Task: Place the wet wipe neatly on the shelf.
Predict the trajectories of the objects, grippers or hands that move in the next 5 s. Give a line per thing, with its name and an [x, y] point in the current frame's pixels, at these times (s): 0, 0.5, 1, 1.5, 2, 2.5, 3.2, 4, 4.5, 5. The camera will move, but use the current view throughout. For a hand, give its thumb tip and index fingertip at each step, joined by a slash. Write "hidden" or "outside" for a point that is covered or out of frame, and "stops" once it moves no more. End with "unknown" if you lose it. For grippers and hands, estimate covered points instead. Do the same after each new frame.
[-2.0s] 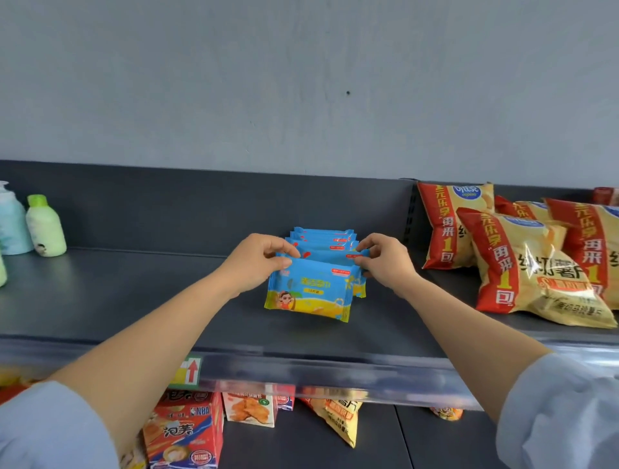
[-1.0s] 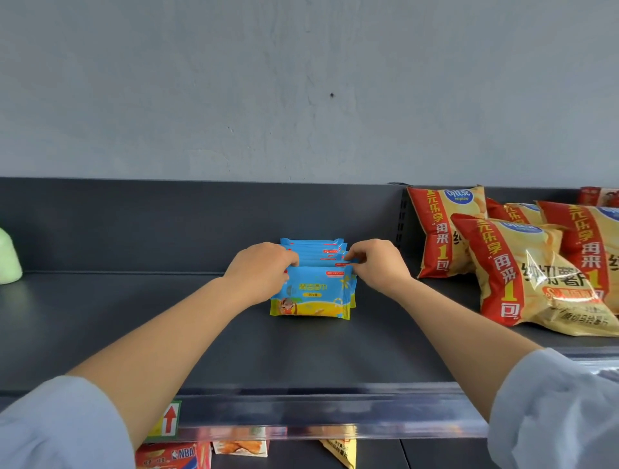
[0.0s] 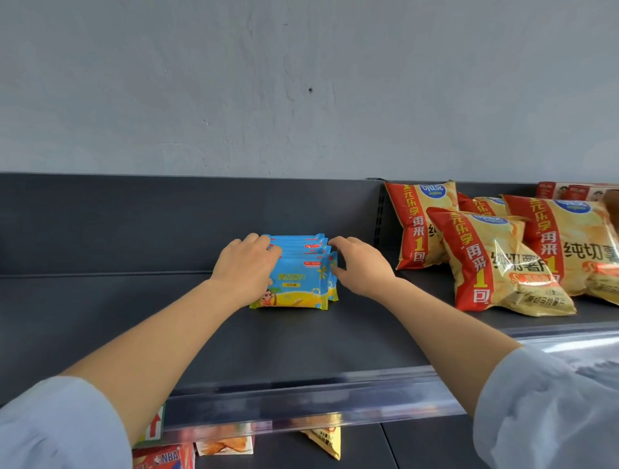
left hand: [277, 273]/[277, 248] [311, 293]/[307, 268] [427, 349]/[420, 311] outside outside outside outside outside outside outside
right hand: [331, 264]/[329, 237] [359, 296]/[361, 259] [472, 360]/[467, 313] outside outside outside outside outside outside outside

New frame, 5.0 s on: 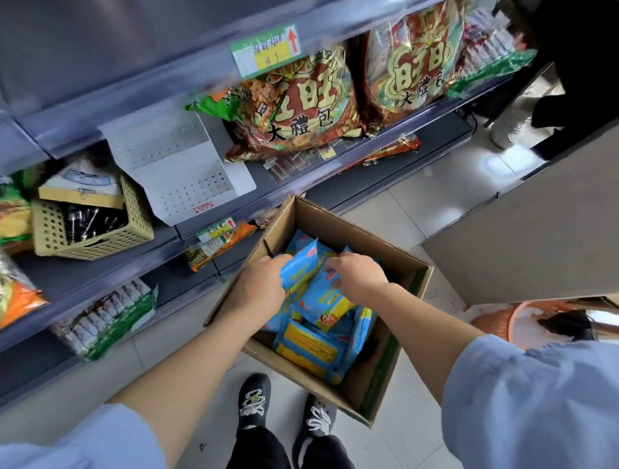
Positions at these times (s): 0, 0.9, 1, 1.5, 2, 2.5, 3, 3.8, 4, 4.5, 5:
blue and yellow wet wipe pack: [299, 266] outside outside hidden hidden hidden hidden hidden hidden hidden hidden
blue and yellow wet wipe pack: [327, 299] outside outside hidden hidden hidden hidden hidden hidden hidden hidden
left hand: [277, 276]/[287, 251] outside unknown
right hand: [335, 279]/[325, 267] outside unknown

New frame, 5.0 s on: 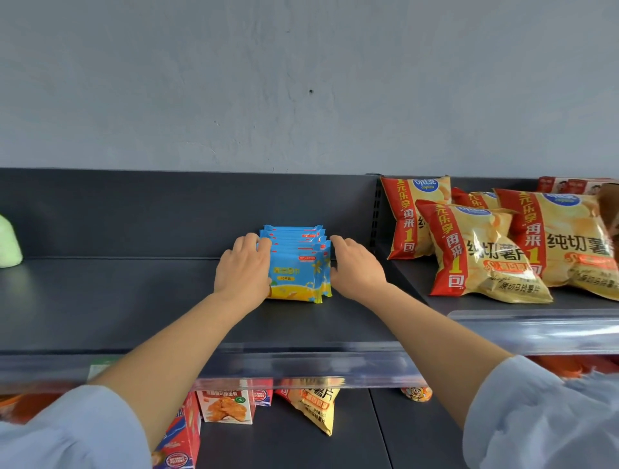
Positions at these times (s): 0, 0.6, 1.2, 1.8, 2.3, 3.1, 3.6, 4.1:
left hand: [271, 274]/[265, 240] [274, 293]/[269, 259] [344, 456]/[345, 399] outside outside outside outside outside
right hand: [332, 266]/[332, 241] [354, 296]/[356, 262] outside/[500, 467] outside outside outside outside outside

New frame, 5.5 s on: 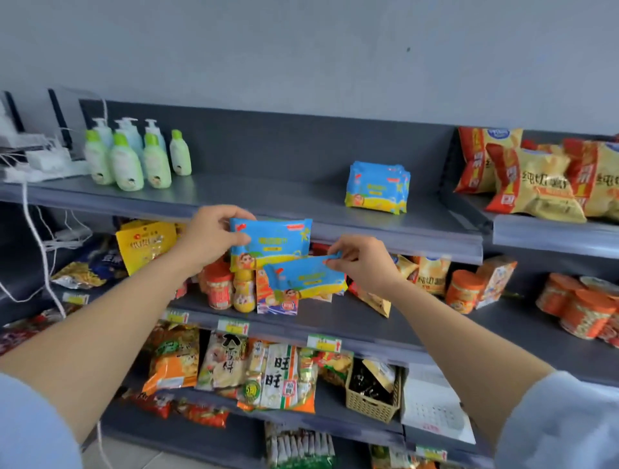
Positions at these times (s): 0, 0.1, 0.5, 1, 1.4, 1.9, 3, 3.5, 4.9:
blue and yellow wet wipe pack: [271, 243] [265, 215] [264, 151] [259, 144] [264, 153] [280, 169] [305, 173] [303, 171] [301, 169]
blue and yellow wet wipe pack: [306, 278] [301, 248] [304, 183] [298, 175] [295, 171] [302, 165] [316, 158] hidden hidden
left hand: [247, 242]/[254, 224] [243, 213]/[247, 195] [247, 146]/[243, 129] [243, 138]/[239, 126] [249, 145]/[246, 136] [267, 160]/[267, 152] [294, 167]/[289, 148] [293, 166]/[287, 152] [321, 194]/[318, 175]
right hand: [327, 263]/[331, 258] [322, 234]/[327, 230] [319, 171]/[324, 167] [310, 161]/[313, 160] [307, 160]/[310, 159] [312, 160]/[319, 156] [314, 161]/[327, 156] [312, 161]/[324, 155] [361, 202]/[365, 180]

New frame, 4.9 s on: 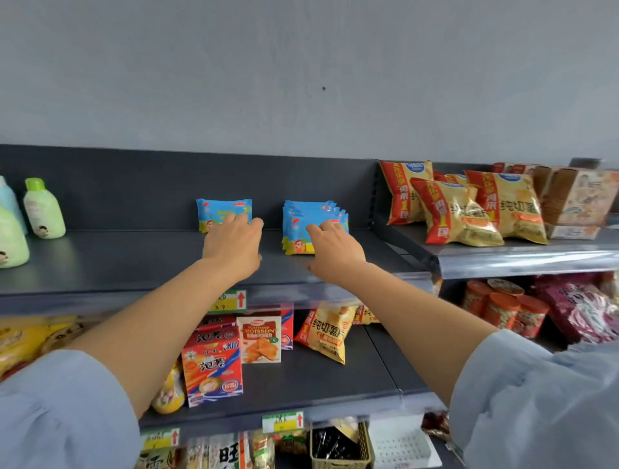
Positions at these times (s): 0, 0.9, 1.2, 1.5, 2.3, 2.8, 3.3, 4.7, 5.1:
blue and yellow wet wipe pack: hidden hidden hidden hidden outside outside outside [338, 447] [228, 389]
blue and yellow wet wipe pack: hidden hidden hidden hidden outside outside outside [405, 466] [313, 396]
left hand: [261, 252]/[255, 229] [447, 424]/[444, 385] outside/[521, 466] outside outside outside outside [314, 425]/[315, 409] [205, 366]/[212, 346]
right hand: [310, 256]/[309, 229] [535, 457]/[536, 418] outside outside outside outside outside [409, 432]/[402, 427] [330, 359]/[319, 352]

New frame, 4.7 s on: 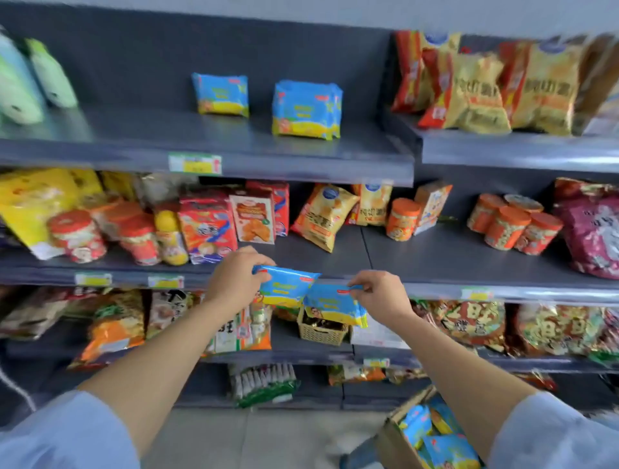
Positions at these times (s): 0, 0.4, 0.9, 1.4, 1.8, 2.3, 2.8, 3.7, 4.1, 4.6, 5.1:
blue and yellow wet wipe pack: [285, 286] [183, 218] [156, 119] [187, 105] [173, 96] [174, 100] [193, 104] [214, 97] [212, 95] [206, 86] [206, 86]
blue and yellow wet wipe pack: [336, 304] [256, 234] [230, 116] [231, 93] [216, 93] [205, 92] [211, 90] [220, 80] [217, 76] [235, 87] [235, 87]
left hand: [269, 269]/[273, 260] [163, 197]/[171, 184] [130, 93]/[133, 80] [162, 84]/[163, 71] [154, 77]/[155, 65] [158, 84]/[161, 77] [180, 97]/[178, 78] [203, 95]/[201, 74] [203, 102]/[200, 70] [198, 97]/[196, 67] [207, 121]/[201, 94]
right hand: [354, 290]/[350, 286] [280, 212]/[271, 206] [254, 97]/[248, 89] [247, 79]/[242, 73] [223, 79]/[220, 76] [222, 80]/[219, 79] [229, 81]/[229, 79] [230, 81]/[232, 74] [228, 89]/[233, 73] [232, 99]/[235, 78] [255, 120]/[260, 97]

